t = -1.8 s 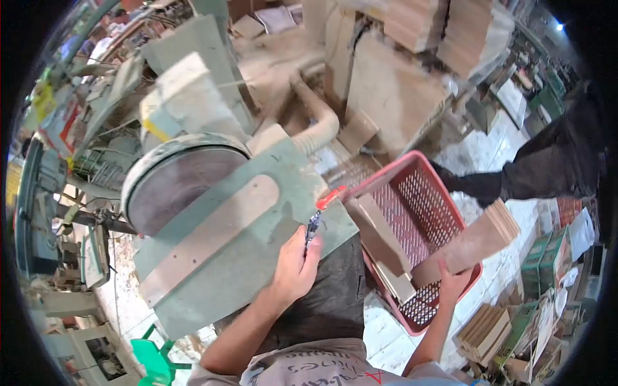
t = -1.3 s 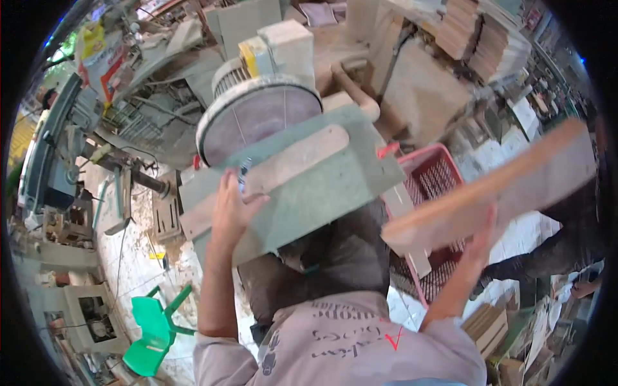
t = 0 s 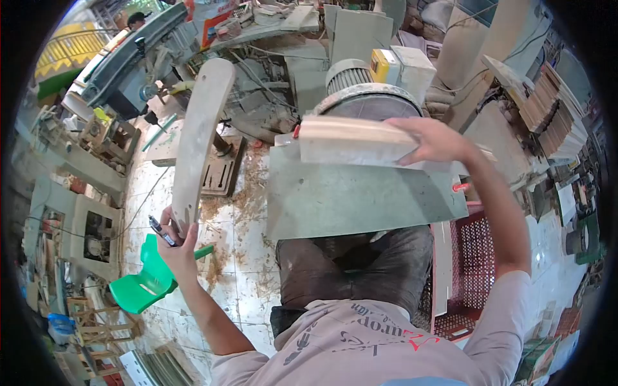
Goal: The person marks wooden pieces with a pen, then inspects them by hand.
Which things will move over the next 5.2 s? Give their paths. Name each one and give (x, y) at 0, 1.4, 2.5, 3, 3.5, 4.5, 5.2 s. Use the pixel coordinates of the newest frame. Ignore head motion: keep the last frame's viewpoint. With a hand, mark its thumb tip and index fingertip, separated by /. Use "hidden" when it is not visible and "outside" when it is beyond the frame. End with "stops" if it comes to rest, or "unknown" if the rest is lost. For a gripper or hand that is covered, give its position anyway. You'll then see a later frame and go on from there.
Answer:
ballpoint pen: (162, 233) (239, 222) (310, 215) (258, 270) (276, 260) (351, 195) (239, 201)
wooden template with rounded end: (198, 140) (321, 173) (352, 213) (339, 263) (341, 257) (362, 207) (361, 208)
stack of wooden boards: (372, 143) (390, 146) (368, 147) stops
rectangular wooden board: hidden hidden (393, 139) (376, 208) (357, 205) (349, 213) (365, 211)
left hand: (195, 225)/(176, 219) (273, 233)/(250, 202) (323, 236)/(316, 204) (282, 292)/(276, 252) (298, 279)/(291, 242) (348, 222)/(345, 191) (260, 203)/(255, 199)
right hand: (403, 163)/(387, 118) (391, 169)/(386, 147) (431, 138)/(426, 128) (375, 198)/(373, 186) (441, 198)/(436, 194) (435, 223)/(437, 186) (451, 204)/(451, 193)

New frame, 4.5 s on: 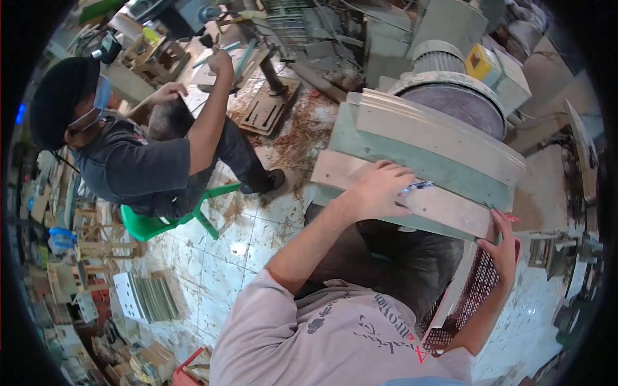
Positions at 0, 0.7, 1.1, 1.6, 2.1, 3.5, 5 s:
ballpoint pen: (417, 186) (295, 153) (291, 160) (293, 162) (294, 160) (328, 165) (292, 166)
wooden template with rounded end: (415, 198) (434, 201) (438, 203) (446, 212) (443, 210) (404, 200) (443, 213)
rectangular wooden board: (406, 203) (418, 208) (419, 209) hidden hidden hidden hidden
left hand: (404, 214)/(412, 180) (318, 161)/(313, 155) (312, 170)/(304, 171) (304, 169)/(309, 165) (321, 173)/(313, 161) (319, 193)/(327, 159) (300, 170)/(312, 165)
right hand: (480, 245)/(495, 209) (498, 232)/(502, 221) (495, 229)/(495, 224) (497, 231)/(497, 227) (496, 230)/(499, 222) (484, 245)/(486, 212) (496, 230)/(494, 228)

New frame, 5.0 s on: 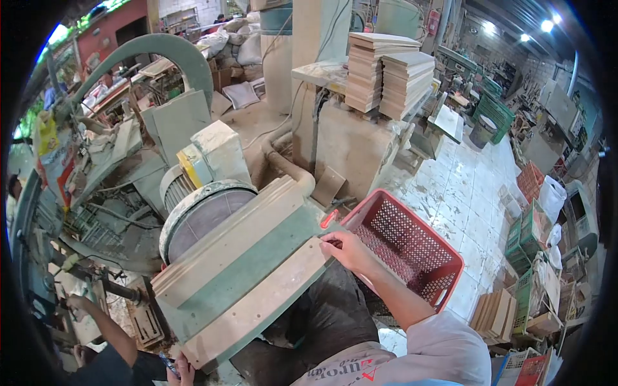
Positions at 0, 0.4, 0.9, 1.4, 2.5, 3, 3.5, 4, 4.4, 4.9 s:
ballpoint pen: (171, 367) (229, 342) (346, 291) (384, 264) (367, 229) (336, 213) (336, 216) (333, 216) (335, 216) (341, 222)
wooden template with rounded end: (261, 304) (268, 299) (280, 294) (269, 293) (272, 286) (275, 278) (277, 272) stops
left hand: (176, 365)/(180, 354) (245, 342)/(232, 319) (301, 303)/(291, 289) (326, 267)/(317, 248) (321, 266)/(314, 248) (321, 269)/(316, 248) stops
right hand: (323, 245)/(322, 243) (280, 361)/(261, 346) (328, 294)/(316, 288) (378, 257)/(368, 253) (348, 224)/(343, 226) (317, 221)/(319, 226) (315, 230)/(318, 231) (312, 232)/(315, 230) (314, 228)/(318, 229) (320, 231)/(323, 232)

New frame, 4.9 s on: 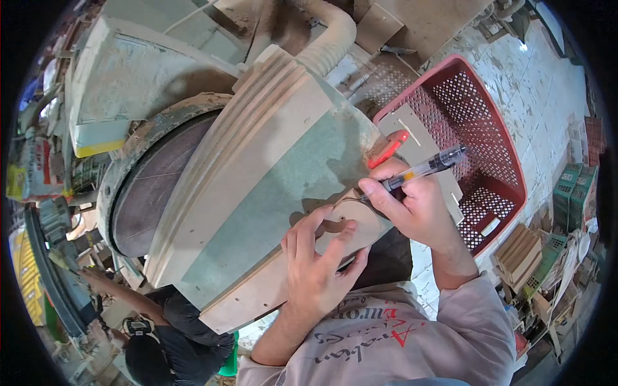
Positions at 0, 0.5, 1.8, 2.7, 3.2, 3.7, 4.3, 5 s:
ballpoint pen: (413, 174) (418, 184) (434, 207) (426, 215) (426, 199) (432, 195) (442, 272) (422, 210)
wooden template with rounded end: (282, 275) (283, 280) (273, 289) outside outside outside (256, 276) (250, 289)
left hand: (355, 251)/(353, 225) (354, 248)/(351, 228) (359, 245)/(350, 228) outside outside outside (384, 293)/(376, 277) (211, 328)/(206, 318)
right hand: (365, 188)/(372, 186) (372, 198)/(377, 194) (389, 188)/(375, 173) (391, 195)/(378, 164) (390, 184)/(376, 153) (396, 181)/(387, 141) (393, 261)/(376, 214) (377, 202)/(385, 172)

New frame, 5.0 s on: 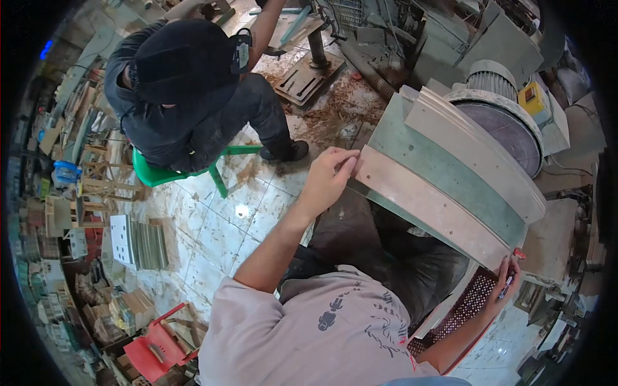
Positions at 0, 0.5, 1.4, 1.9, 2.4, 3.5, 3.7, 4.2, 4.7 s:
ballpoint pen: (507, 284) (506, 279) (501, 283) (498, 253) (499, 253) (527, 290) (524, 289) (515, 280) (517, 281)
wooden template with rounded end: (430, 206) (431, 204) (429, 204) (429, 200) (435, 203) (449, 222) (473, 236) (481, 242) (482, 243)
left hand: (354, 162)/(357, 153) (355, 163)/(359, 152) (360, 169)/(368, 138) (360, 179)/(379, 159) (358, 180)/(377, 159) (401, 203)/(419, 174) (453, 241)/(472, 223) (467, 259)/(488, 244) (470, 258)/(490, 245)
right hand: (507, 262)/(511, 259) (506, 259)/(514, 255) (492, 265)/(513, 249) (481, 268)/(494, 241) (483, 263)/(496, 240) (529, 275)/(532, 269) (529, 276)/(530, 268) (514, 267)/(520, 265) (513, 269)/(522, 265)

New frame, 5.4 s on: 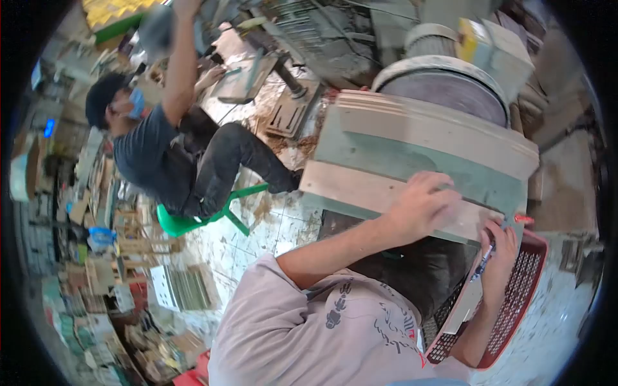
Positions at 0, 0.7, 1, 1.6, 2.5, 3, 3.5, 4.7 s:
ballpoint pen: (486, 256) (522, 247) (522, 245) (518, 248) (504, 253) (517, 260) (532, 252) (524, 263)
wooden template with rounded end: (386, 196) (393, 192) (395, 192) (401, 199) (443, 209) (461, 215) (470, 213) (471, 214)
left hand: (445, 211)/(454, 197) (304, 176)/(308, 171) (307, 177)/(310, 171) (305, 177)/(307, 178) (463, 233)/(474, 223) (477, 245)/(492, 230) (472, 246)/(491, 230) (470, 246)/(490, 231)
right hand: (483, 235)/(488, 225) (518, 231)/(526, 223) (515, 231)/(522, 225) (512, 234)/(519, 232) (506, 235)/(510, 233) (516, 240)/(523, 232) (524, 233)/(523, 230) (515, 239)/(514, 242)

